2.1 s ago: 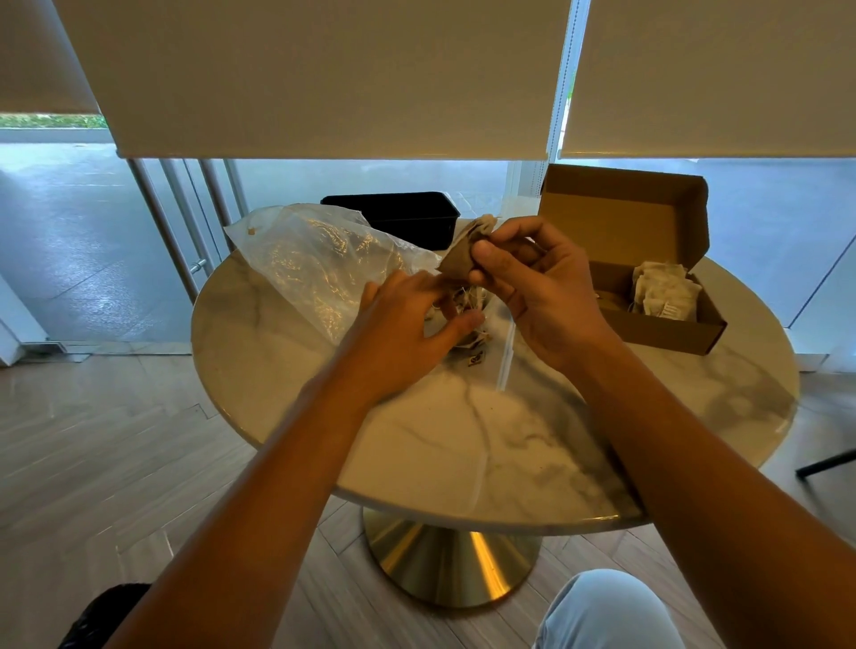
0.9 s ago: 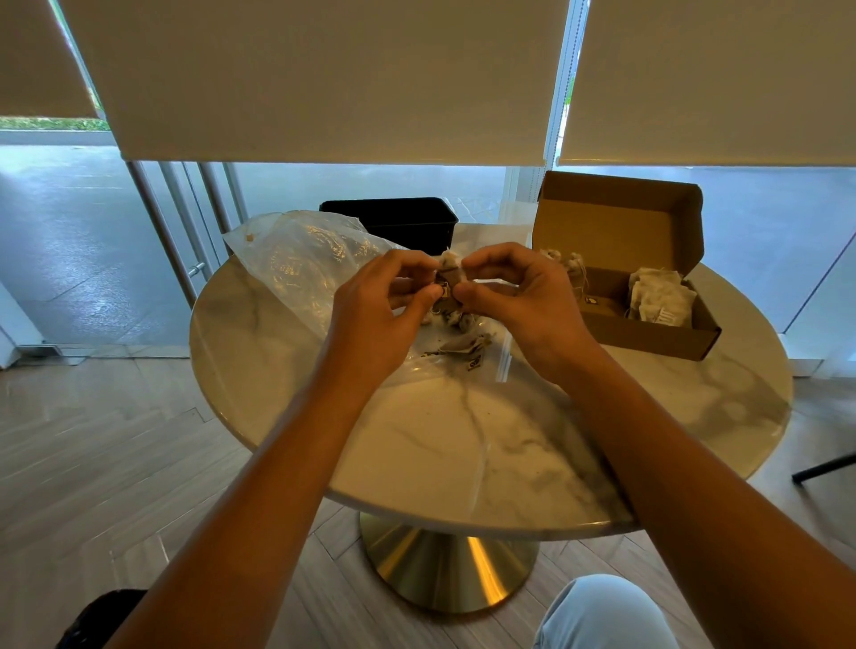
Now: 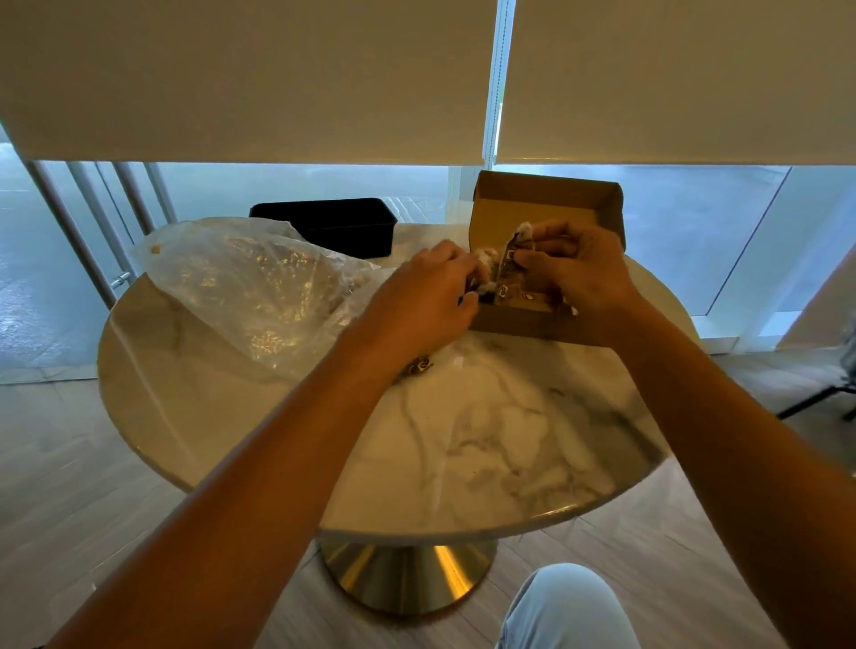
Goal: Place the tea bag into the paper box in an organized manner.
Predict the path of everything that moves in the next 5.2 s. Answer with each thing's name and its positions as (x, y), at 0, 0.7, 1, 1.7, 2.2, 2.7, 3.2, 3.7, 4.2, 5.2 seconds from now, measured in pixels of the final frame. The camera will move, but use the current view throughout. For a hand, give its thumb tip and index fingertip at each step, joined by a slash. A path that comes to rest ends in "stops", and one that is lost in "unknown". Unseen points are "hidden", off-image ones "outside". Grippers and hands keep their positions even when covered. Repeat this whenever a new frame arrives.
brown tea bag with string: (516, 257) (513, 278) (513, 282) hidden hidden hidden hidden hidden hidden hidden
brown tea bag with string: hidden hidden hidden (412, 328) (408, 321) (418, 291) (411, 289) (416, 280) (418, 294) (426, 299)
left hand: (477, 286)/(484, 269) (485, 300)/(488, 295) (483, 304)/(488, 288) (410, 367)/(408, 339) (397, 318)/(395, 301) (423, 345)/(410, 322) (430, 347)/(424, 337) (437, 334)/(436, 332) (407, 304)/(399, 293) (409, 304)/(400, 290)
right hand: (517, 255)/(522, 240) (507, 285)/(521, 269) (510, 280)/(507, 278) (422, 314)/(417, 307) (420, 323)/(411, 304) (434, 292)/(431, 278) (428, 292)/(429, 274) (436, 284)/(434, 267) (433, 294)/(428, 278) (430, 297)/(425, 280)

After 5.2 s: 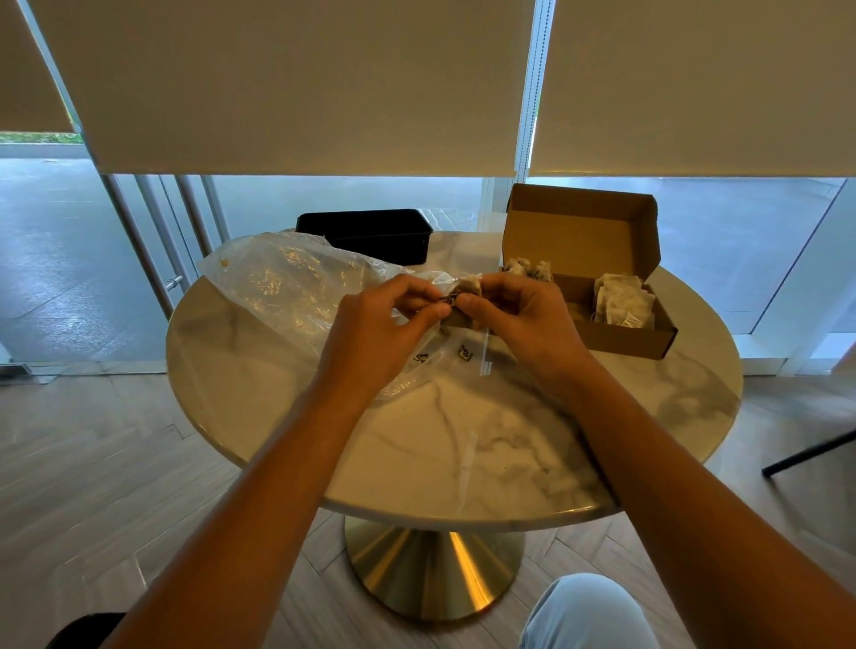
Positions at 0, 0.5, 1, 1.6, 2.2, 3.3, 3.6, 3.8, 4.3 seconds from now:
brown tea bag with string: (461, 302) (455, 297) (467, 300) (574, 272) (548, 285) hidden hidden hidden hidden
left hand: (446, 307)/(438, 293) (442, 300)/(435, 288) (447, 313)/(447, 279) (534, 317)/(556, 285) (515, 327)/(541, 304) (430, 343)/(444, 295) (397, 315)/(398, 295) (388, 301)/(384, 289) (386, 304)/(389, 292)
right hand: (466, 301)/(461, 285) (468, 306)/(468, 284) (468, 306)/(468, 291) (569, 267)/(576, 260) (536, 293)/(553, 271) (478, 292)/(472, 284) (430, 328)/(419, 321) (424, 329)/(419, 298) (439, 318)/(429, 314)

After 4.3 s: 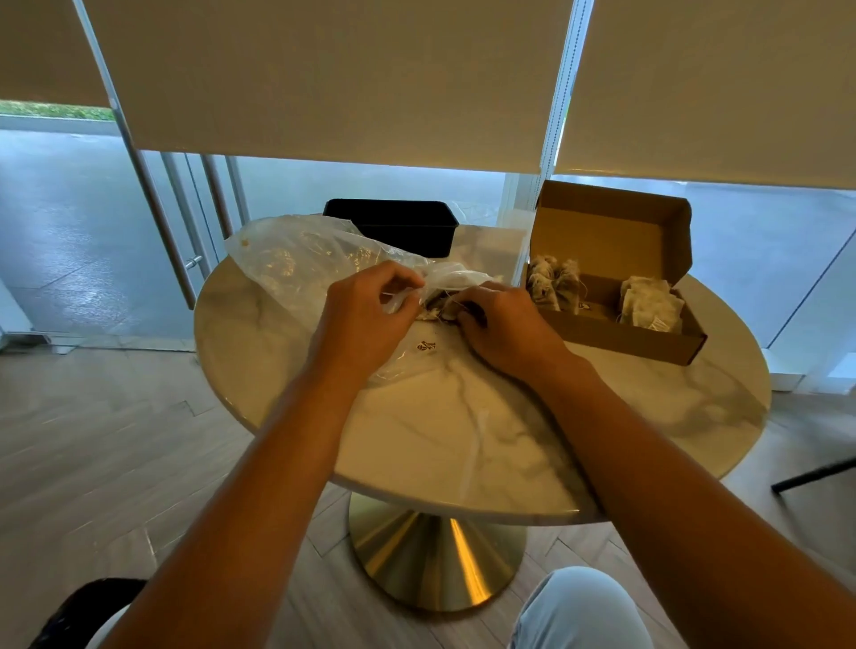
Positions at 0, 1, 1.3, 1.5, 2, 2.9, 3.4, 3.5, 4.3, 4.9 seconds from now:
brown tea bag with string: (445, 308) (448, 292) (455, 285) (454, 278) (455, 271) (474, 253) (452, 281) (449, 284) (469, 282) (571, 291)
left hand: (416, 293)/(419, 281) (439, 298)/(434, 281) (441, 299)/(435, 284) (435, 293)/(431, 283) (436, 288)/(431, 276) (448, 305)/(448, 289) (433, 289)/(426, 274) (434, 291)/(425, 275) (448, 286)/(440, 269) (533, 305)/(537, 296)
right hand: (465, 310)/(454, 306) (467, 293)/(458, 287) (465, 293)/(456, 285) (472, 284)/(459, 279) (467, 289)/(459, 281) (484, 268)/(479, 265) (463, 299)/(464, 283) (460, 303)/(461, 287) (478, 284)/(472, 279) (572, 289)/(578, 287)

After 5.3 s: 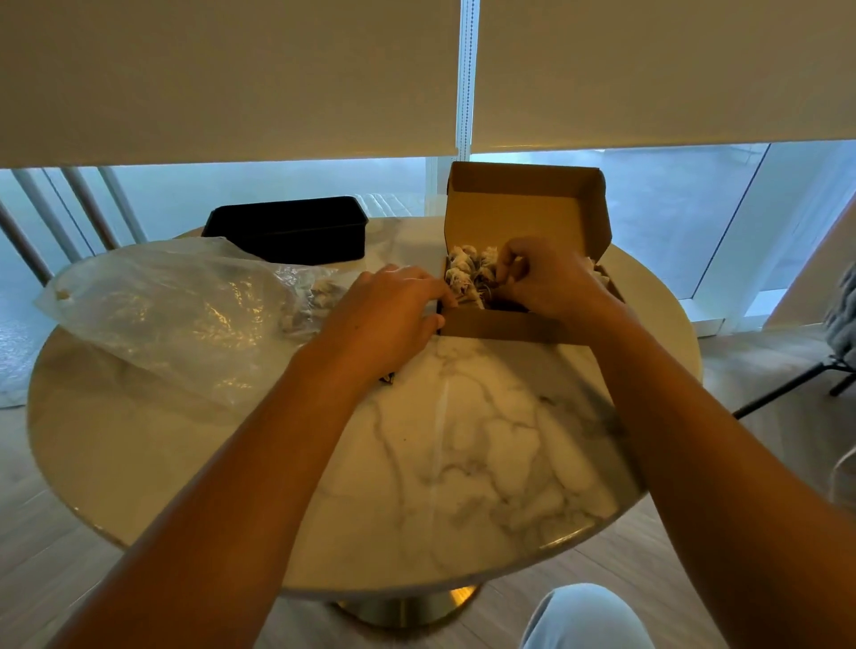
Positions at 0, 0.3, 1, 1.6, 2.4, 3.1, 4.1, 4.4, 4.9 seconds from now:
brown tea bag with string: hidden hidden hidden hidden (357, 365) (352, 356) (367, 260) stops
clear plastic bag: (190, 314) (190, 314) (187, 304) (172, 305) (166, 308) (172, 315) stops
left hand: (445, 306)/(453, 293) (445, 307)/(453, 295) (326, 344)/(320, 293) (286, 318)/(289, 302) (339, 345)/(347, 328) (341, 306)/(340, 277) (363, 330)/(367, 317) (388, 358)/(390, 332) (386, 344)/(388, 329)
right hand: (499, 288)/(499, 279) (498, 289)/(488, 286) (377, 325)/(356, 324) (345, 329)/(331, 312) (391, 351)/(374, 339) (394, 313)/(375, 303) (387, 267)/(389, 240) (380, 267)/(383, 236) (383, 261)/(387, 235)

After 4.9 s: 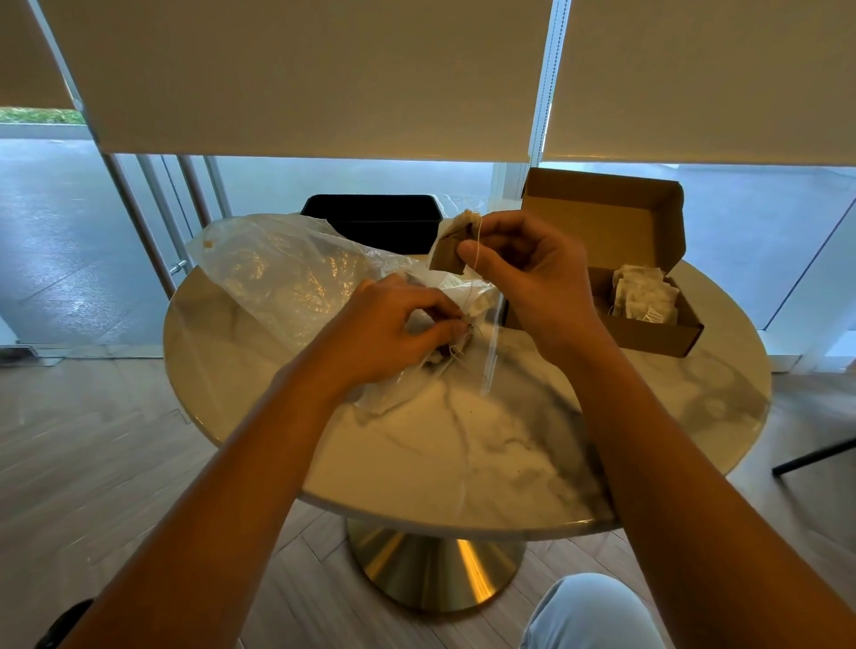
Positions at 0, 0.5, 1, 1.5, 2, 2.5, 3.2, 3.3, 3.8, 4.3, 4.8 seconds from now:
brown tea bag with string: (455, 244) (451, 269) (446, 262) (494, 247) (573, 285) (563, 281) hidden hidden hidden hidden hidden
brown tea bag with string: (447, 347) (447, 347) (447, 347) (447, 347) hidden hidden hidden hidden (435, 345) (434, 338) (425, 307)
left hand: (462, 325)/(464, 313) (429, 283)/(429, 260) (428, 278)/(420, 256) (456, 278)/(456, 261) (528, 299)/(536, 292) (519, 304)/(531, 291) (476, 335)/(470, 299) (463, 348)/(457, 303) (432, 343)/(433, 323) (431, 336)/(420, 322) (416, 291)/(405, 251)
right hand: (470, 250)/(475, 227) (462, 272)/(461, 252) (451, 285)/(451, 252) (495, 262)/(498, 234) (578, 296)/(583, 272) (566, 293)/(565, 286) (491, 259)/(483, 253) (464, 278)/(456, 270) (458, 336)/(444, 326) (452, 329)/(443, 324) (446, 307)/(441, 295)

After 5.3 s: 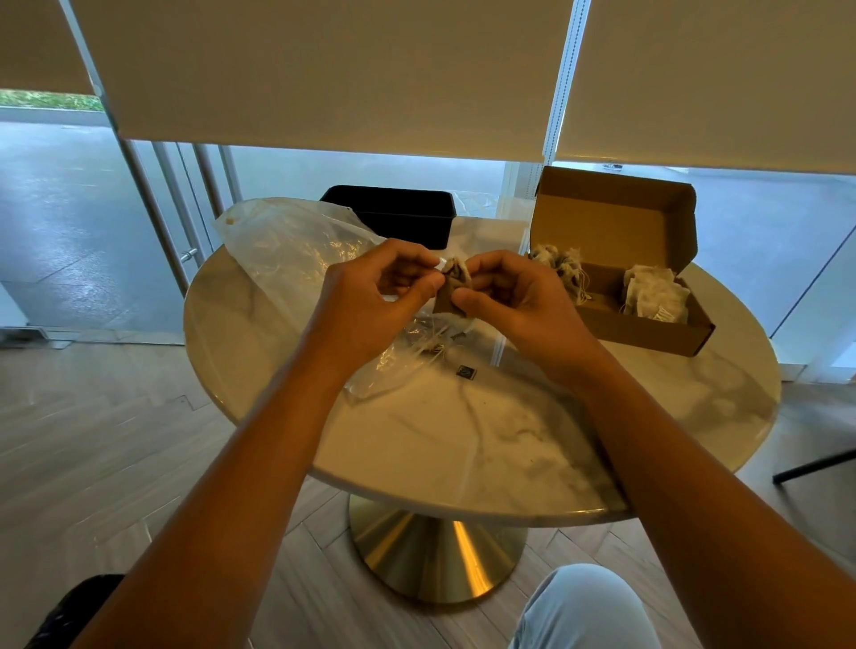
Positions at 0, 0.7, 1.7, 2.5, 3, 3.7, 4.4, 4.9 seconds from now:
brown tea bag with string: (452, 286) (483, 258) (453, 287) (484, 289) (587, 274) (574, 283) stops
left hand: (435, 279)/(430, 258) (447, 311)/(456, 296) (442, 290)/(441, 255) (470, 289)/(477, 255) (530, 293)/(538, 285) (534, 307)/(546, 275) stops
right hand: (463, 296)/(461, 277) (494, 262)/(493, 246) (466, 299)/(463, 284) (486, 298)/(480, 286) (583, 275)/(583, 265) (566, 299)/(583, 290) (571, 300)/(575, 294) (572, 292)/(569, 290)

